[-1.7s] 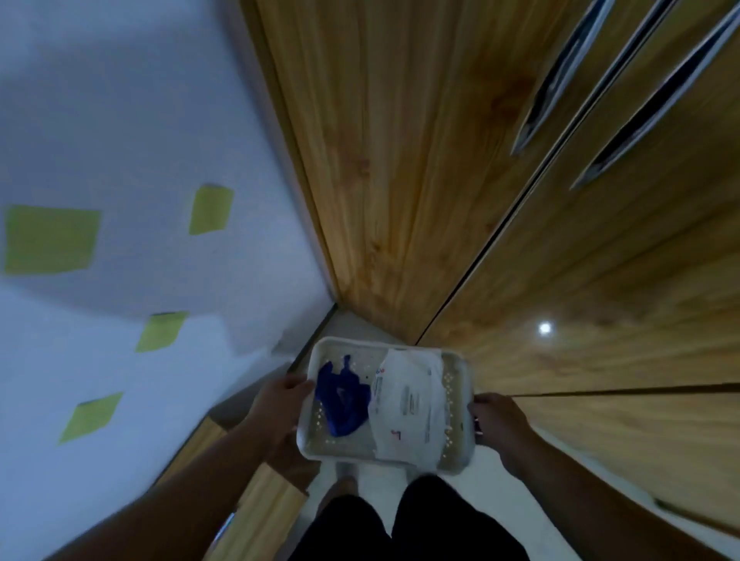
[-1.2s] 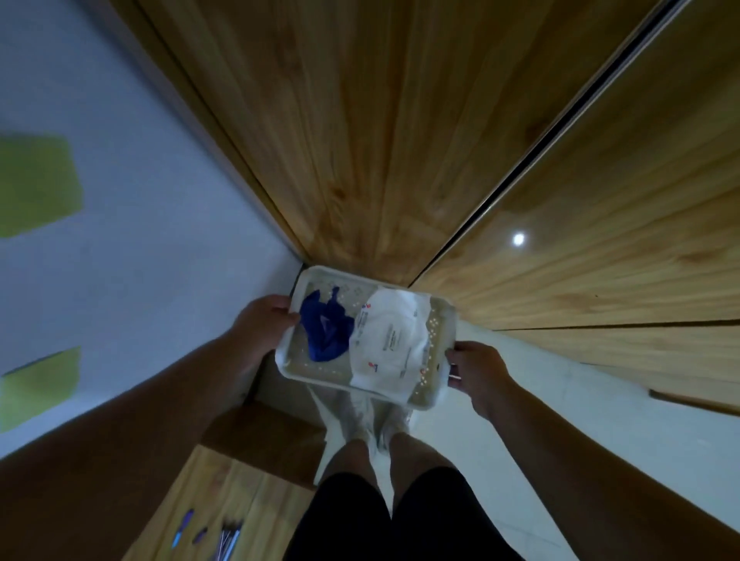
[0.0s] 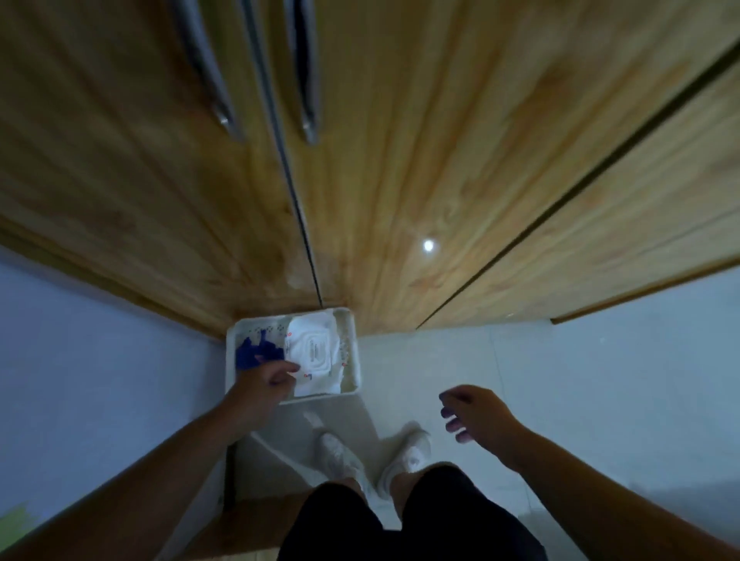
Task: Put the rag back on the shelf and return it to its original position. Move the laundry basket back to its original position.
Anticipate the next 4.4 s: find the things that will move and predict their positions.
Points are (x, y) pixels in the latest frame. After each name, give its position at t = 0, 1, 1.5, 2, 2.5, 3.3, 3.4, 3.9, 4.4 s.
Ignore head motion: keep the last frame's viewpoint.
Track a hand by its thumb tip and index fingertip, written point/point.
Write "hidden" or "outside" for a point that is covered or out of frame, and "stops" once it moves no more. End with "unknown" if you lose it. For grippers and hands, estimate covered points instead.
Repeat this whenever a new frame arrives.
left hand: (293, 380)/(301, 373) (567, 378)/(567, 383) outside outside outside outside outside outside outside
right hand: (448, 405)/(442, 412) outside outside outside outside outside outside outside outside

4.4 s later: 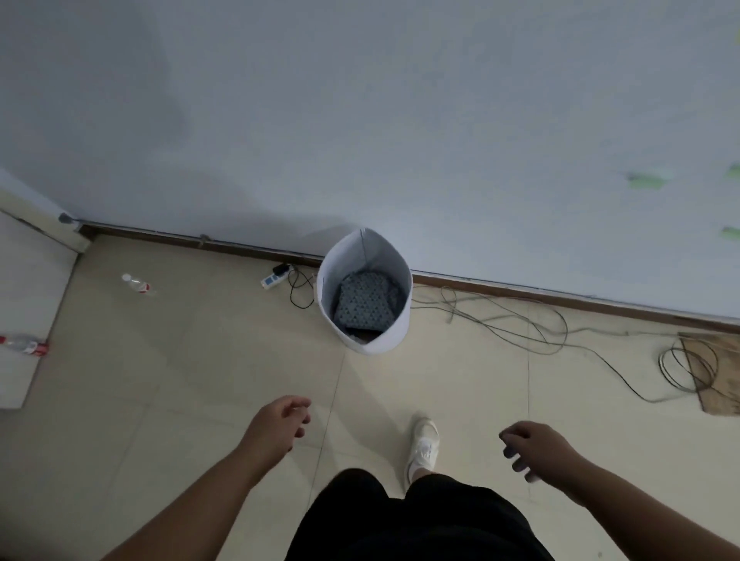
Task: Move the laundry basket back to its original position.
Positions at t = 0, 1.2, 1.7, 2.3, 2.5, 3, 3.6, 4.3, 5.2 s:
gray felt laundry basket: (365, 290) (365, 290) (367, 301) (334, 265) (318, 253) (291, 286) (311, 446) outside outside
left hand: (299, 411)/(310, 408) (312, 275)/(311, 276) (318, 290)/(321, 292) (248, 260)/(253, 260) (216, 246)/(228, 263) (213, 335)/(236, 335) outside outside unknown
right hand: (511, 443)/(504, 449) (413, 279)/(414, 290) (402, 280)/(404, 287) (371, 201)/(371, 204) (353, 176)/(352, 181) (273, 198)/(274, 203) (214, 389)/(219, 395) outside outside

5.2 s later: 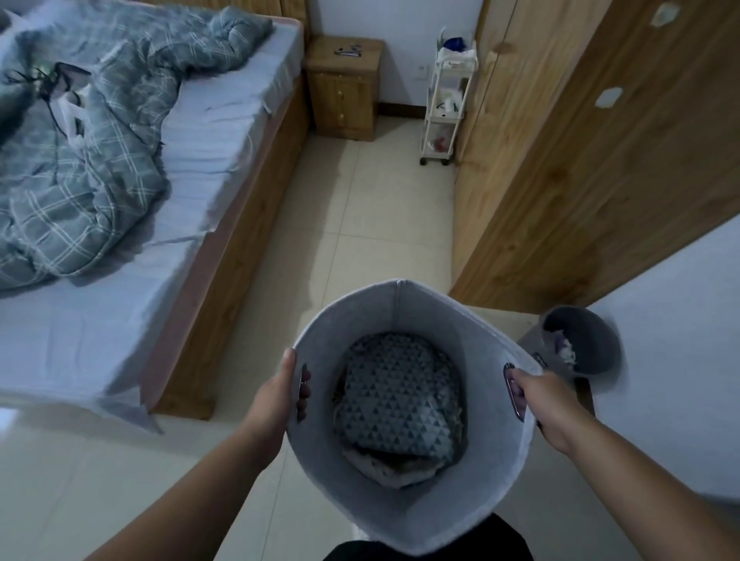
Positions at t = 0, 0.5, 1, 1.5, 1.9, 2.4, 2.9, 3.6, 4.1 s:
gray felt laundry basket: (410, 414) (399, 262) (359, 154) (362, 101) (371, 52) (381, 24) (417, 29) (430, 93) (429, 120)
left hand: (292, 350)/(317, 383) (297, 226)/(321, 260) (283, 130)/(297, 154) (301, 74)/(310, 93) (322, 29)/(325, 51) (341, 2)/(347, 20) (399, 0)/(397, 17) (424, 68)/(417, 81) (421, 98)/(416, 107)
right hand: (509, 378)/(517, 395) (475, 241)/(478, 248) (430, 150)/(431, 147) (424, 109)/(421, 107) (424, 66)/(424, 59) (436, 38)/(430, 32) (458, 55)/(449, 54) (451, 117)/(450, 116) (444, 141)/(443, 144)

